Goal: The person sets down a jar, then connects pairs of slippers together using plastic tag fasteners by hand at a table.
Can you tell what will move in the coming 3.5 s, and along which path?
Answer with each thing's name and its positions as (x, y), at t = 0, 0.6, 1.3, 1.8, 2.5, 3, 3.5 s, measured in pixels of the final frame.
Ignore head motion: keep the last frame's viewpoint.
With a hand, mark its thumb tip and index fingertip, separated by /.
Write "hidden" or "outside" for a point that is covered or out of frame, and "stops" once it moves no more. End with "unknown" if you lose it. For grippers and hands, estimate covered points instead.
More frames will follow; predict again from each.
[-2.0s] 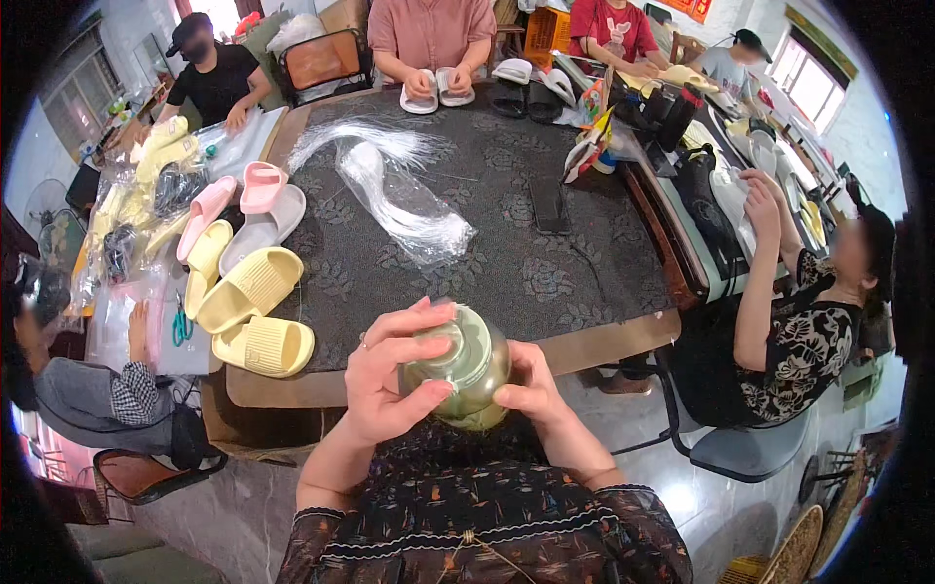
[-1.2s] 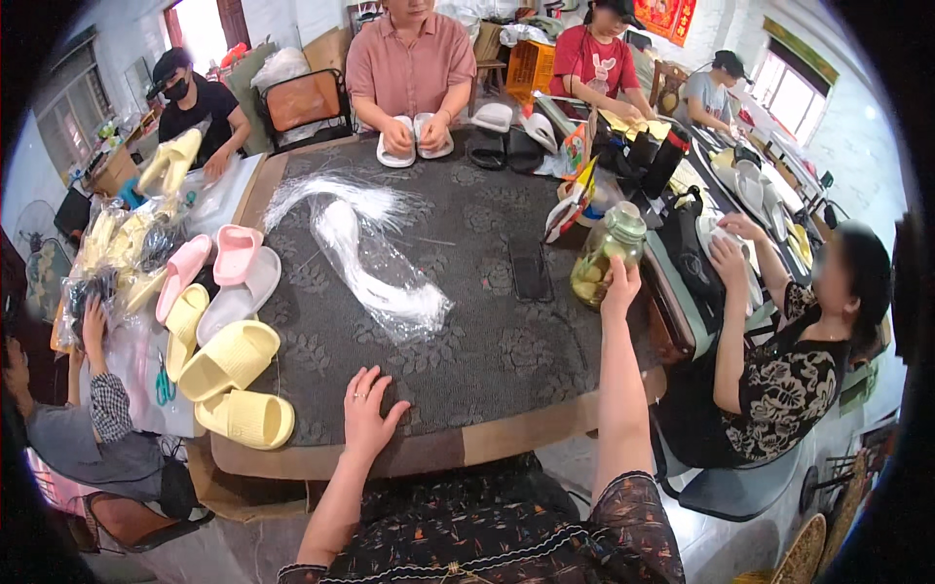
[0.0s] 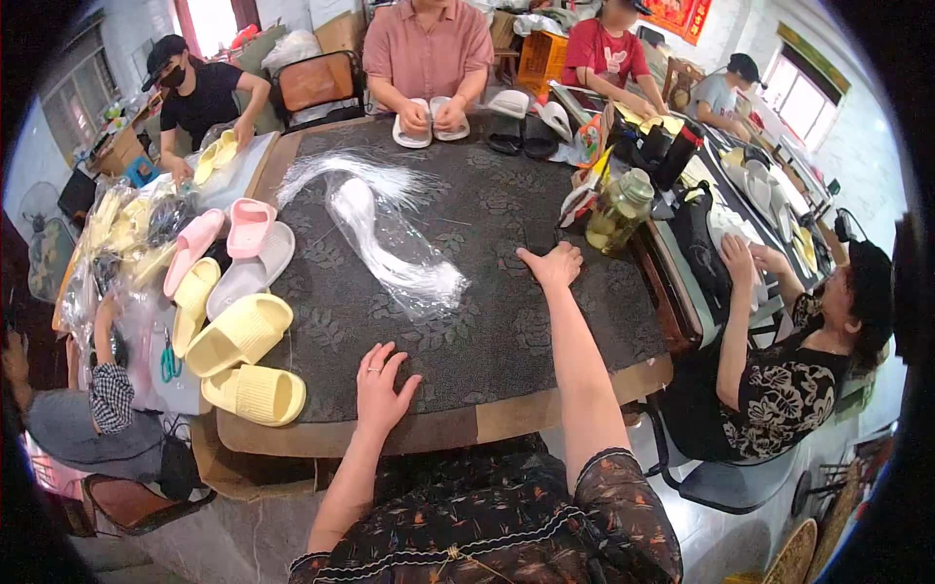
yellow slipper: (238, 333) (238, 333) (238, 333) (238, 333) (238, 333) (238, 333) (271, 349)
yellow slipper: (254, 394) (254, 394) (254, 394) (254, 394) (254, 394) (254, 394) (320, 391)
right hand: (525, 252)/(565, 248) (531, 256)/(568, 254) (770, 510)/(724, 505) (740, 583)/(706, 577) outside (476, 366)/(487, 380) (450, 382)/(458, 386)

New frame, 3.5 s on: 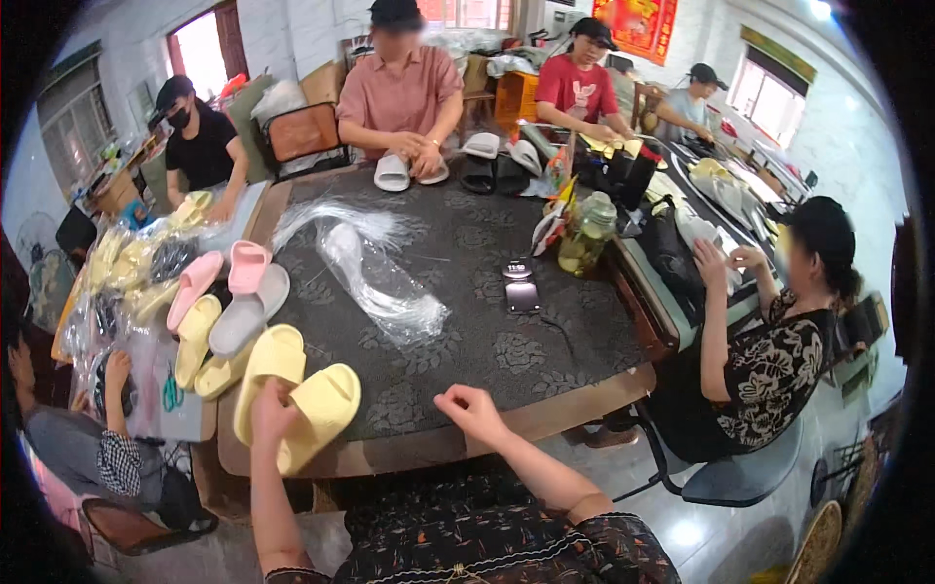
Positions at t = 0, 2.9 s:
yellow slipper: (270, 377) (403, 429)
yellow slipper: (317, 416) (464, 412)
right hand: (438, 400)/(446, 406) (487, 397)/(483, 372)

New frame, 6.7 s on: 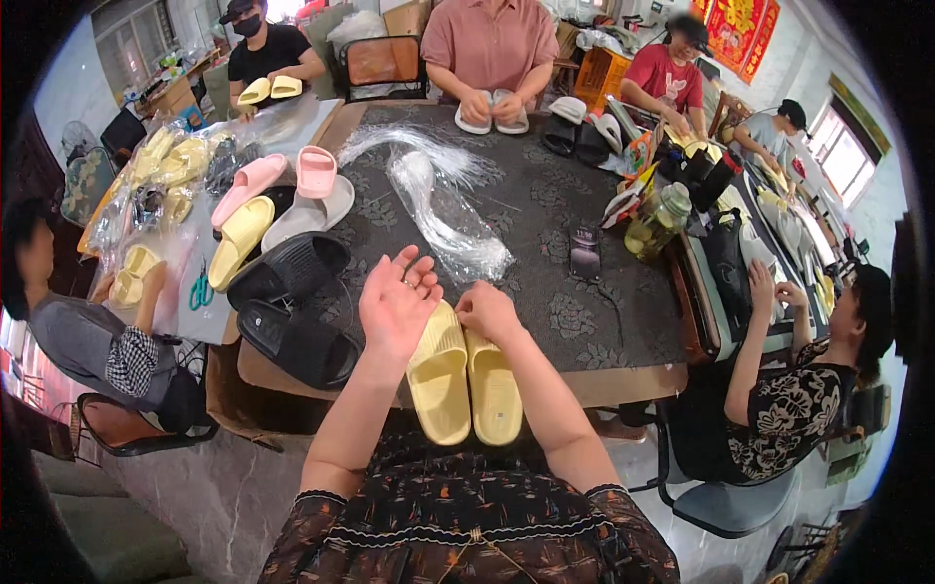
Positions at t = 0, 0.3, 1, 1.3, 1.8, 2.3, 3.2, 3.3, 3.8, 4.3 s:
left hand: (388, 258)/(416, 252) (468, 281)/(457, 267) (467, 281)/(467, 280) (470, 285)/(470, 282) (469, 281)/(470, 279) (473, 282)/(473, 280) (475, 282)/(473, 280) (472, 280)/(471, 278) stops
right hand: (463, 313)/(463, 308) (482, 281)/(483, 281) stops

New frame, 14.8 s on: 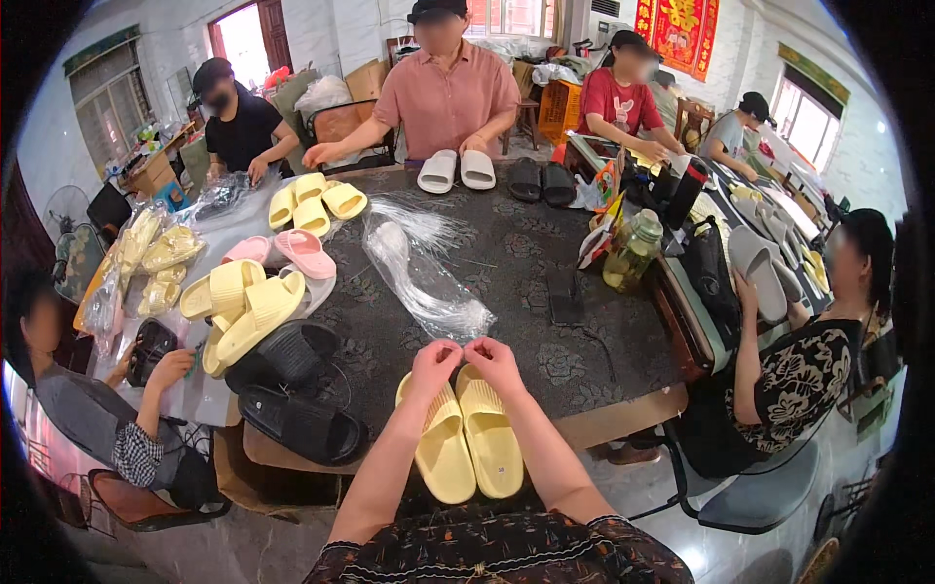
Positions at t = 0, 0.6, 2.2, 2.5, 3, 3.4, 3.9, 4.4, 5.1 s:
left hand: (457, 349)/(457, 347) (456, 348)/(458, 346) (465, 338)/(464, 336) (462, 335)/(459, 333) (446, 388)/(439, 370) outside outside outside (620, 564)/(616, 522)
right hand: (468, 349)/(469, 349) (469, 349)/(469, 350) (566, 299)/(568, 292) (454, 491)/(434, 470) (459, 441)/(483, 433) (444, 431)/(466, 430) (456, 427)/(478, 427) (460, 429)/(481, 430) (450, 430)/(472, 429)

